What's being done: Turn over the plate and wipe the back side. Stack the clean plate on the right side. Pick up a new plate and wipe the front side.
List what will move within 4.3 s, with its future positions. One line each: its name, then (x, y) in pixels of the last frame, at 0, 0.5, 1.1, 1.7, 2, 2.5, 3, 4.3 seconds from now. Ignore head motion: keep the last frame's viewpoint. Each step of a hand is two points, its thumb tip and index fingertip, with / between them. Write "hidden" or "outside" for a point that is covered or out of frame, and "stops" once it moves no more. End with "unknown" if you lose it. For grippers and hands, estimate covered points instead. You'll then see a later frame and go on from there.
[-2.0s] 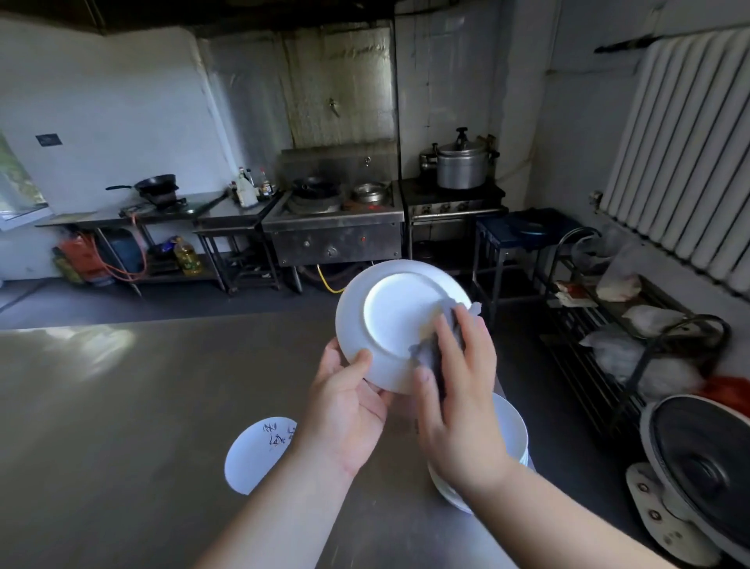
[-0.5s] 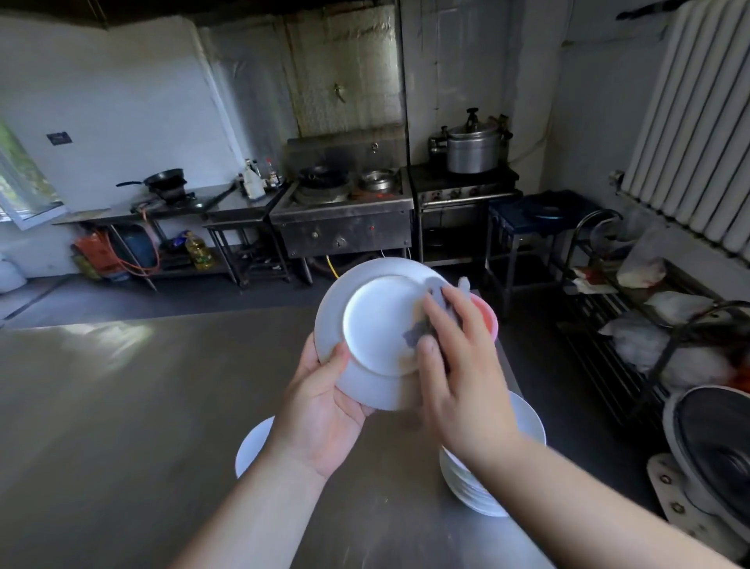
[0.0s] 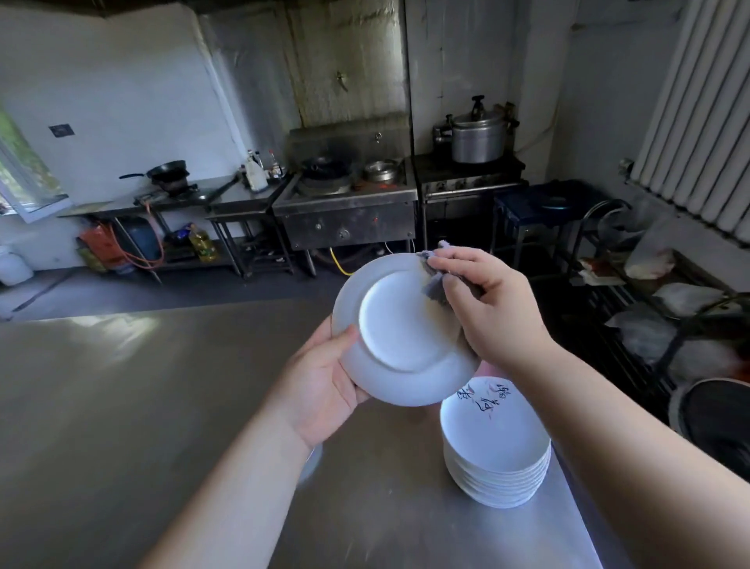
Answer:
white plate with calligraphy: (404, 328) (378, 302) (405, 355) (488, 404) (502, 410) (490, 432) (491, 433) (528, 429)
white plate with calligraphy: (312, 462) (312, 462) (312, 462) (312, 462) (312, 462) (312, 462) (312, 462) (243, 414)
gray cleaning cloth: (439, 282) (409, 286) (452, 348) (536, 445) (574, 438) (553, 413) (544, 414) (320, 455)
left hand: (359, 325)/(371, 301) (348, 314)/(345, 283) (348, 342)/(359, 315) (414, 354)/(457, 367) (458, 373)/(475, 392) (456, 413)/(451, 402) (454, 413)/(446, 409) (250, 455)/(257, 438)
right hand: (449, 280)/(429, 265) (417, 292)/(429, 265) (443, 317)/(451, 359) (549, 383)/(529, 440) (561, 396)/(559, 419) (555, 414)/(542, 408) (543, 415)/(540, 405) (321, 442)/(322, 445)

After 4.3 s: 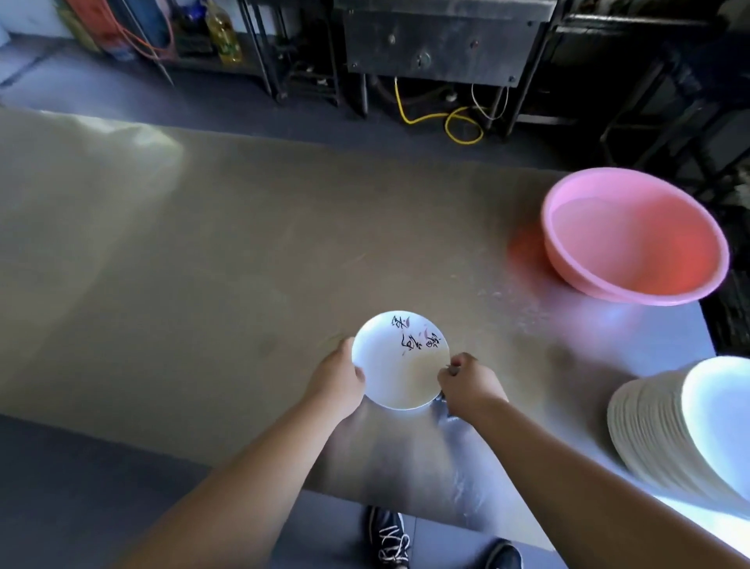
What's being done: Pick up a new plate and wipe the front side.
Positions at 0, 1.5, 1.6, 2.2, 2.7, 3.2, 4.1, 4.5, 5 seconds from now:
white plate with calligraphy: (401, 359) (490, 429) (492, 429) (490, 427) (486, 433) (484, 428) (483, 419) (488, 412) (481, 407)
gray cleaning cloth: (446, 387) (486, 397) (478, 420) (498, 441) (506, 397) (513, 397) (521, 399) (525, 398) (526, 403)
left hand: (353, 366)/(357, 344) (452, 457)/(443, 409) (453, 457)/(442, 409) (452, 457)/(442, 408) (447, 457)/(442, 408) (451, 458)/(441, 409) (469, 469)/(456, 463) (470, 468)/(464, 444) (470, 461)/(475, 454)
right hand: (450, 374)/(448, 375) (476, 450)/(479, 394) (479, 488)/(469, 431) (505, 504)/(493, 447) (510, 451)/(503, 407) (514, 437)/(507, 398) (510, 434)/(515, 392) (523, 431)/(520, 395) (511, 440)/(518, 401)

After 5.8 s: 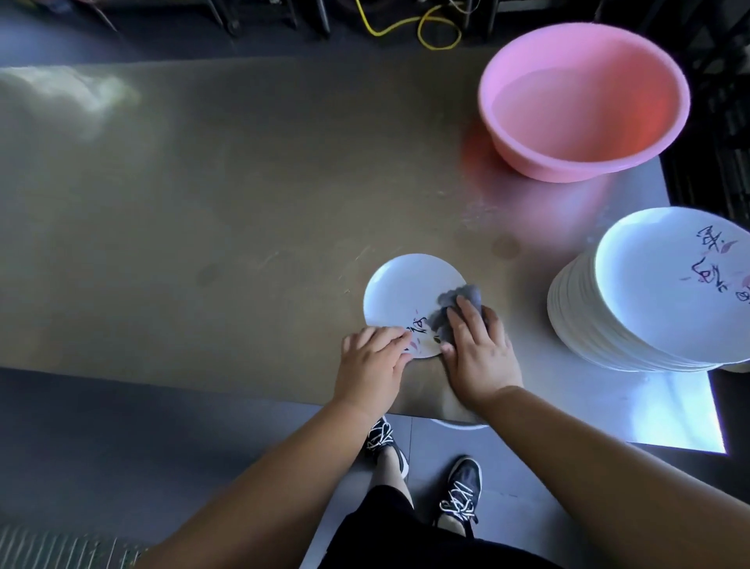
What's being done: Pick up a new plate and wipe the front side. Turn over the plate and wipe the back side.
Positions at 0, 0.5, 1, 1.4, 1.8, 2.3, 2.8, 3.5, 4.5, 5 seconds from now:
white plate with calligraphy: (416, 305) (417, 310) (419, 304) (444, 238) (464, 140) (442, 158) (412, 123) (382, 77) (355, 132) (388, 132)
gray cleaning cloth: (454, 311) (469, 339) (472, 341) (513, 283) (590, 132) outside outside outside outside hidden
left hand: (406, 351)/(410, 338) (399, 343)/(388, 317) (367, 296)/(368, 295) (374, 228)/(384, 216) (361, 87)/(390, 111) (388, 136)/(425, 91) (369, 92)/(401, 53) (322, 48)/(358, 11) (279, 45)/(354, 6) (268, 30)/(337, 16)
right hand: (446, 344)/(456, 318) (480, 317)/(494, 333) (480, 311)/(480, 325) (528, 249)/(526, 267) (604, 164)/(574, 115) (519, 61)/(519, 21) (388, 138)/(434, 33) (381, 137)/(430, 38) outside outside

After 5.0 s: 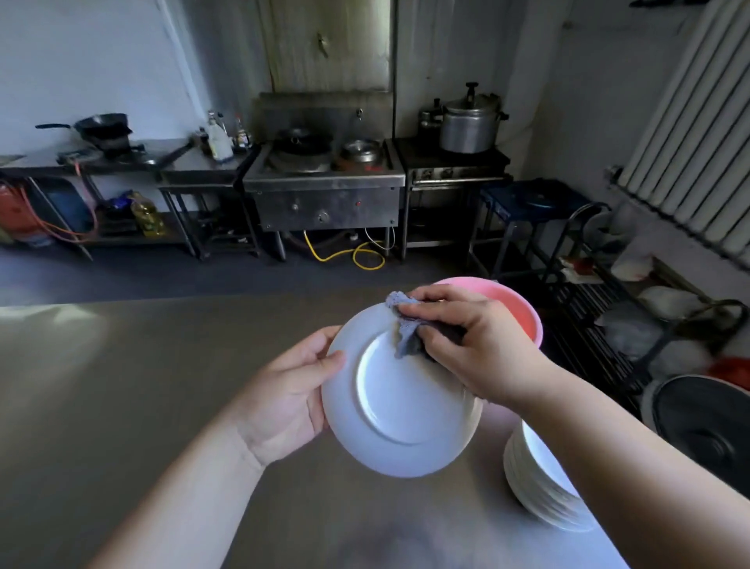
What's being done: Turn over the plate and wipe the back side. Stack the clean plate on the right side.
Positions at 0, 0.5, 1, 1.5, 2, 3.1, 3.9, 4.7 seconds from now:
white plate with calligraphy: (401, 389) (420, 374) (419, 373) (409, 343) (374, 340) (336, 510) (507, 400) (595, 438)
gray cleaning cloth: (414, 328) (445, 325) (448, 328) (450, 369) (403, 368) (408, 475) (441, 509) (441, 509)
left hand: (347, 354)/(367, 336) (368, 369)/(375, 340) (384, 379)/(388, 326) (408, 376)/(387, 317) (369, 368)/(358, 332) (315, 522)/(315, 480) (478, 403)/(474, 381) (545, 425)/(546, 403)
right hand: (425, 330)/(398, 310) (454, 338)/(447, 296) (463, 345)/(455, 304) (447, 376)/(467, 332) (373, 408)/(420, 357) (416, 471)/(411, 474) (587, 374)/(563, 419) (640, 426)/(634, 415)

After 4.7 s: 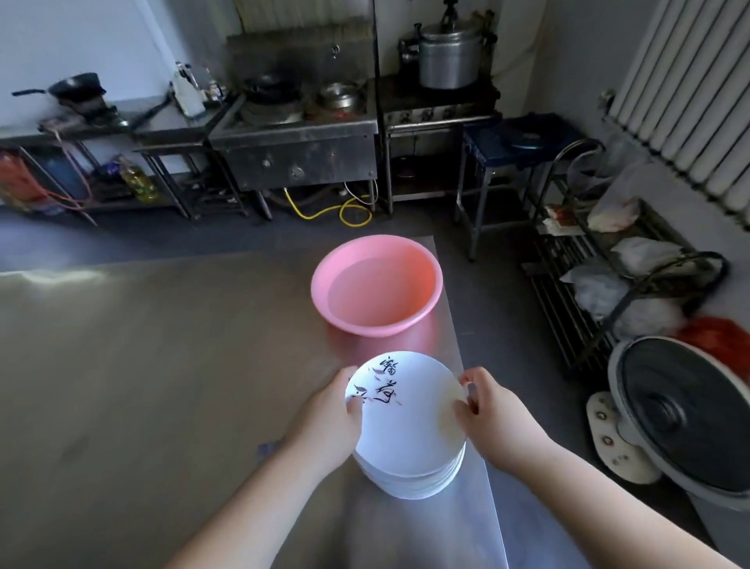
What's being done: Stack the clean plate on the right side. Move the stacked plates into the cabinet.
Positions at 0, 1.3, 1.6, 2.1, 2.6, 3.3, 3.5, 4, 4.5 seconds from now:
white plate with calligraphy: (407, 413) (406, 419) (410, 416) (404, 411) (379, 409) (98, 530) outside outside outside
stack of white plates: (407, 463) (409, 430) (413, 427) (407, 418) (385, 413) (130, 520) outside outside outside
left hand: (351, 398)/(366, 375) (362, 444)/(365, 425) (373, 447)/(366, 413) (372, 444)/(363, 410) (340, 439)/(337, 402) outside/(61, 551) outside outside outside
right hand: (461, 402)/(462, 389) (468, 406)/(455, 429) (474, 406)/(455, 428) (470, 393)/(448, 408) (445, 398)/(424, 396) (177, 476)/(158, 453) (66, 536)/(40, 506) outside outside

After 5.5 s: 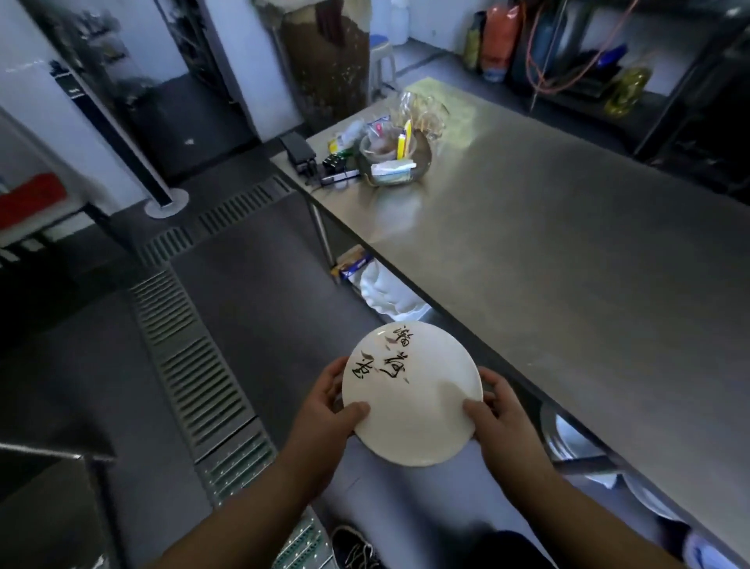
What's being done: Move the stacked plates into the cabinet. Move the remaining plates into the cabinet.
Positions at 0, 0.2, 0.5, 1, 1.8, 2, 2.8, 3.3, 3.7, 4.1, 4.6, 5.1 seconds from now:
white plate with calligraphy: (411, 393) (414, 366) (446, 352) (445, 372) (462, 375) (466, 371) (482, 363) (482, 363) (482, 363) hidden hidden hidden
stack of white plates: (411, 395) (414, 372) (443, 359) (443, 376) (460, 377) (466, 373) (480, 368) (480, 368) (480, 368) (480, 368) hidden hidden
left hand: (365, 414)/(356, 364) (369, 396)/(372, 350) (387, 383)/(401, 346) (411, 385)/(424, 366) (451, 372)/(456, 367) (456, 369)/(461, 364) (462, 367)/(460, 359) (432, 369)/(436, 363) (476, 396)/(486, 383) outside outside unknown
right hand: (463, 405)/(467, 378) (465, 405)/(471, 377) (472, 405)/(481, 382) (453, 419)/(464, 410) (480, 398)/(487, 396) (486, 393)/(491, 389) (491, 394)/(497, 402) (478, 415)/(489, 423) (535, 490)/(551, 491) outside outside unknown

